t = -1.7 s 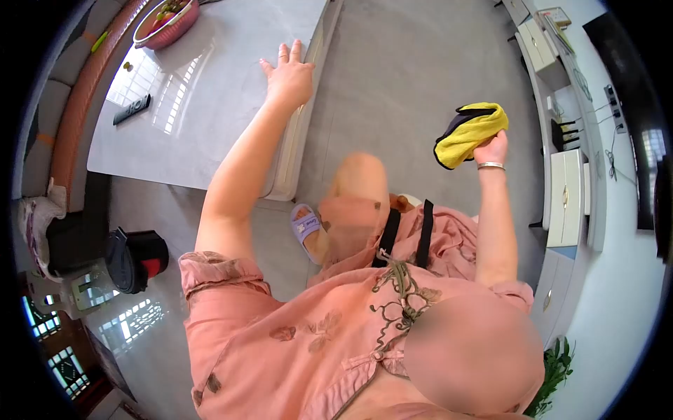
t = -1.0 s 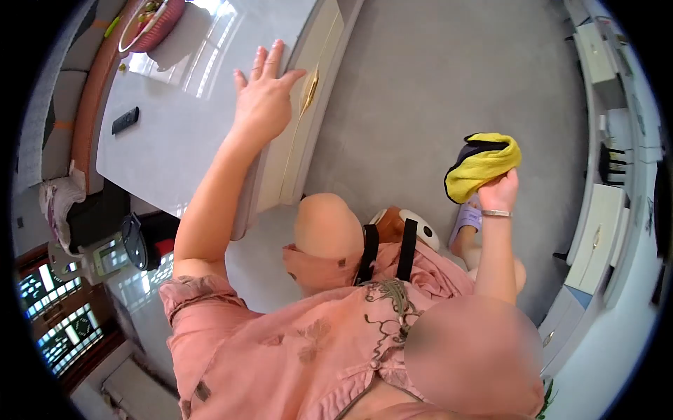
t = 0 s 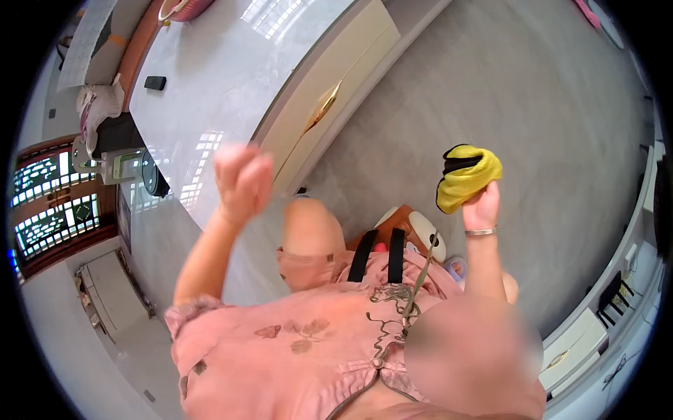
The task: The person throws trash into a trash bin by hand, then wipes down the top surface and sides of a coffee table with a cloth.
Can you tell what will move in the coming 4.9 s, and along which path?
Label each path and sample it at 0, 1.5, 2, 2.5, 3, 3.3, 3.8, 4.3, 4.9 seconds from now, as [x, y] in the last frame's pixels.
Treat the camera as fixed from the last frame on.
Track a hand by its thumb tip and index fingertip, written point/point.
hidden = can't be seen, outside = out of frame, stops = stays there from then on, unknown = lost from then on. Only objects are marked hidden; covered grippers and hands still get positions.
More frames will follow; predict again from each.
yellow and dark gray cleaning cloth: [468, 176] [398, 186] [375, 188] [344, 219] [322, 203] [328, 202] [265, 201] [270, 163] [333, 71]
left hand: [258, 163]/[265, 157] [305, 256]/[307, 254] [267, 240]/[264, 215] [323, 215]/[323, 205] [317, 226]/[309, 203] [294, 220]/[299, 206] [238, 222]/[243, 214] [279, 183]/[273, 177] [326, 115]/[320, 95]
right hand: [489, 169]/[475, 155] [405, 171]/[393, 166] [397, 169]/[378, 139] [362, 199]/[370, 186] [337, 170]/[342, 164] [373, 148]/[376, 143] [280, 163]/[295, 150] [275, 169]/[264, 150] [332, 78]/[333, 54]

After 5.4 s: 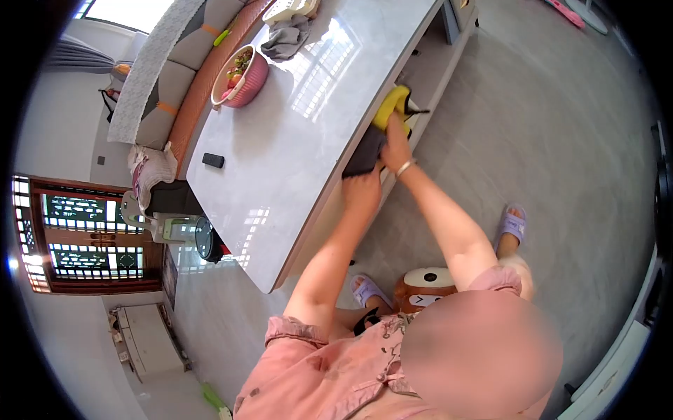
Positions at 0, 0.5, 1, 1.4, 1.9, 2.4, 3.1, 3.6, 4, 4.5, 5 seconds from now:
yellow and dark gray cleaning cloth: [379, 129] [363, 192] [370, 175] [321, 244] [338, 246] [381, 145] [407, 139] [365, 219] [371, 199] [355, 242] [408, 151]
left hand: [376, 172]/[372, 162] [366, 230]/[361, 209] [370, 215]/[365, 200] [327, 272]/[323, 264] [342, 270]/[336, 261] [379, 182]/[376, 173] [397, 168]/[395, 160] [363, 252]/[361, 240] [370, 238]/[367, 222] [356, 265]/[353, 252] [407, 182]/[406, 176]
right hand: [381, 129]/[383, 109] [365, 205]/[368, 184] [367, 182]/[369, 159] [331, 261]/[322, 246] [343, 260]/[337, 239] [381, 162]/[383, 136] [396, 144]/[396, 137] [357, 226]/[365, 207] [359, 208]/[363, 195] [345, 252]/[350, 234] [401, 155]/[408, 142]

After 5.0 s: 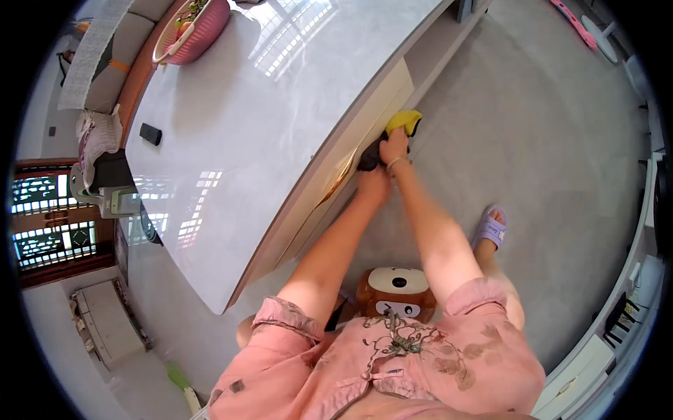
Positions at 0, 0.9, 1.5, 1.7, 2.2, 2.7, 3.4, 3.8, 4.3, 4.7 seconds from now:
yellow and dark gray cleaning cloth: [391, 133] [331, 223] [321, 237] [343, 237] [321, 178] [328, 165] [339, 164] [345, 164] [350, 152] [376, 101]
brown cartoon-animal ride-on toy car: [396, 295] [396, 295] [396, 295] [396, 295] [396, 295] [396, 295] [435, 286] [458, 273] [487, 236] [507, 204]
left hand: [386, 171]/[386, 164] [332, 251]/[329, 243] [323, 264]/[322, 256] [346, 264]/[343, 251] [309, 161]/[321, 116] [303, 160]/[322, 114] unknown
right hand: [383, 137]/[392, 123] [328, 207]/[344, 196] [327, 223]/[335, 214] [349, 225]/[368, 208] [357, 253]/[365, 239] [425, 292]/[427, 269] [452, 327]/[458, 309] [481, 319]/[481, 305] [511, 277]/[509, 265] [534, 240]/[528, 232]

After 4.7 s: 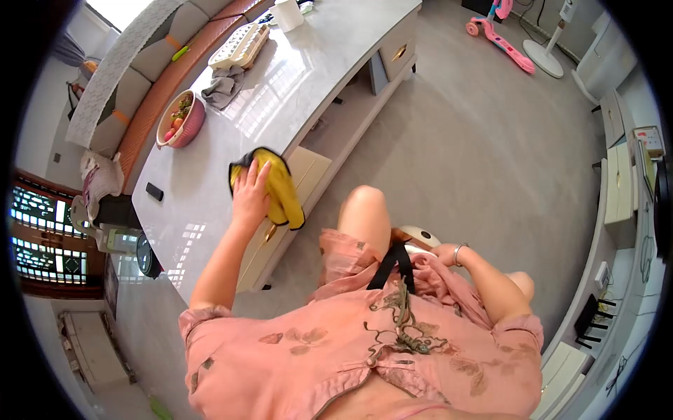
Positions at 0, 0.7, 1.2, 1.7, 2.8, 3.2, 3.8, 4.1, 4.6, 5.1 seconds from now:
yellow and dark gray cleaning cloth: [272, 186] [318, 111] [328, 112] [329, 111] [329, 103] [326, 100] [329, 104] [325, 109] [323, 102] [358, 120]
brown cartoon-animal ride-on toy car: [415, 240] [427, 215] [424, 210] [433, 211] [449, 183] [443, 175] [439, 171] [434, 177] stops
left hand: [266, 192]/[268, 160] [311, 111]/[324, 84] [317, 117]/[328, 83] [317, 117]/[326, 84] [314, 120]/[321, 90] [314, 119]/[322, 87] [316, 115]/[325, 81] [315, 116]/[323, 82] [324, 101]/[328, 80] [354, 131]/[346, 119]
right hand: [427, 265]/[428, 259] [435, 231]/[440, 231] [432, 228]/[431, 229] [437, 230]/[438, 228] [451, 201]/[454, 208] [453, 192]/[455, 195] [453, 181]/[452, 181] [397, 141]/[390, 134] [333, 103]/[328, 104] [361, 105]/[360, 97]

